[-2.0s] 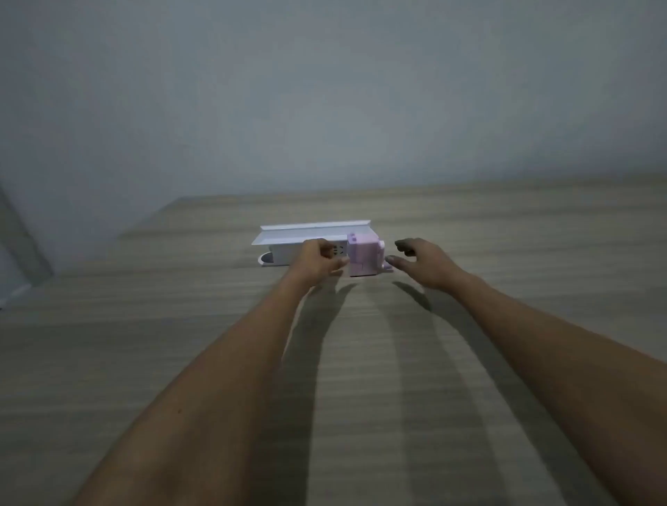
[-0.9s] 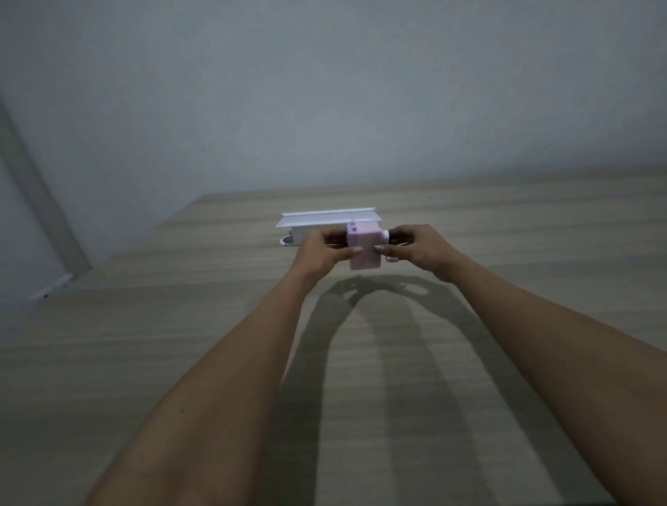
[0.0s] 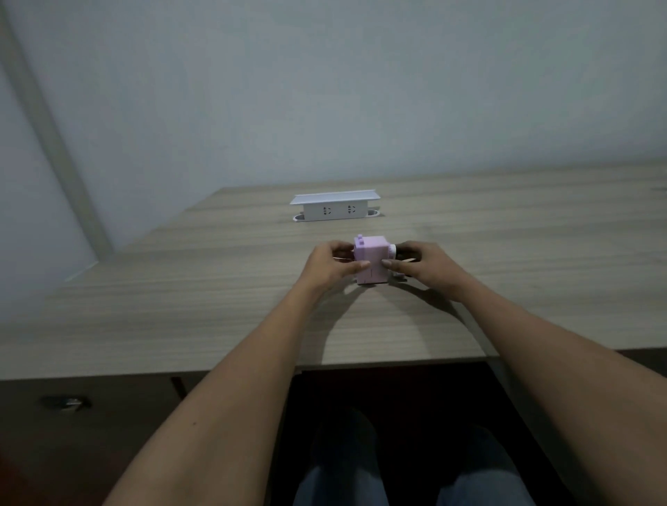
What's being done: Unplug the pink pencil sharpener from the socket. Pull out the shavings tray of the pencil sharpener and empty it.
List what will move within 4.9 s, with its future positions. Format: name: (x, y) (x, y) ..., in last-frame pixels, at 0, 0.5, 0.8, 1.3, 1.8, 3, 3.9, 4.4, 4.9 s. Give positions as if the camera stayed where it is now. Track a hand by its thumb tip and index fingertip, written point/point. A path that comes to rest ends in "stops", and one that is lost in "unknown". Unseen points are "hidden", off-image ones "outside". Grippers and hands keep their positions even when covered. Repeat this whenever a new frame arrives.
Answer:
pink shavings tray: hidden (363, 274) (349, 271) (327, 222) (405, 190) outside outside outside outside
left hand: (365, 269)/(353, 250) (361, 284)/(354, 260) (344, 282)/(335, 255) (319, 239)/(312, 210) (394, 206)/(387, 176) outside outside outside outside
right hand: (386, 265)/(386, 256) (384, 272)/(379, 258) (384, 273)/(380, 259) (382, 231)/(384, 211) (414, 205)/(409, 186) outside outside outside outside

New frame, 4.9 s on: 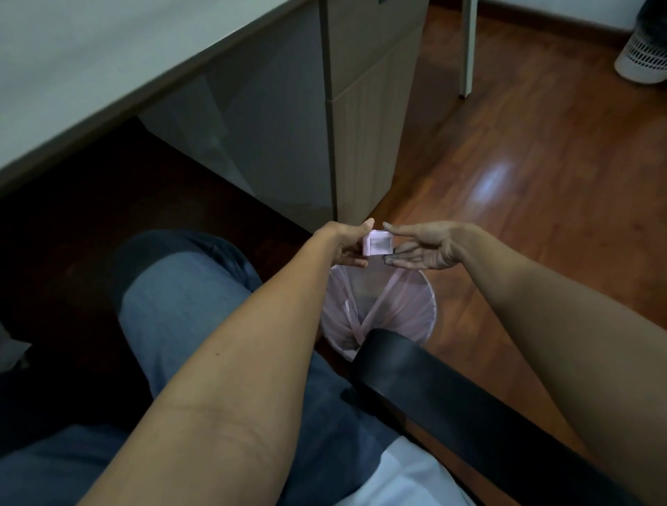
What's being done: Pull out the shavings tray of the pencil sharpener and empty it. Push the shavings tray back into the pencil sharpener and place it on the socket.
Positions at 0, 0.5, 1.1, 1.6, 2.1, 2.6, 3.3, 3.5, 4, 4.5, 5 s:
pink shavings tray: (378, 243) (376, 216) (394, 67) outside outside outside outside outside outside outside hidden
left hand: (373, 221)/(370, 245) (371, 227)/(360, 214) (392, 94)/(374, 62) outside outside outside outside outside outside outside outside
right hand: (395, 236)/(392, 241) (395, 226)/(387, 215) (413, 100)/(398, 67) outside outside outside outside outside outside outside outside

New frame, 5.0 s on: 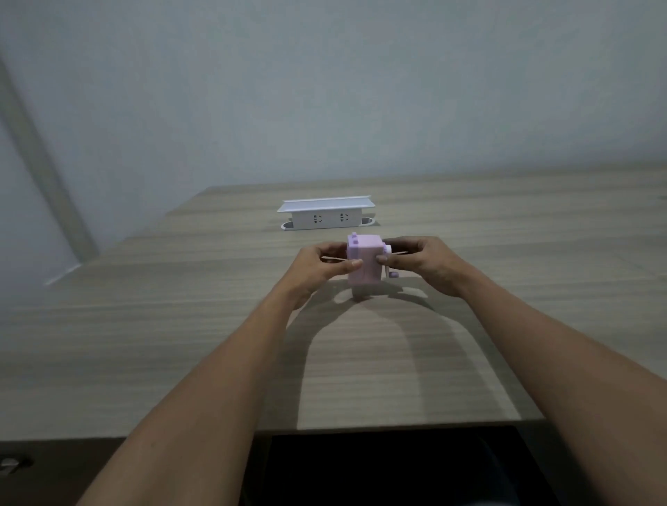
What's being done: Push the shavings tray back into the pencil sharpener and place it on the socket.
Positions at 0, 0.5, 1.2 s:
pink pencil sharpener: (366, 259) (358, 210) (362, 215)
left hand: (357, 267)/(353, 249) (353, 215)/(343, 203) (356, 221)/(344, 216)
right hand: (382, 262)/(377, 245) (372, 213)/(369, 200) (374, 219)/(375, 210)

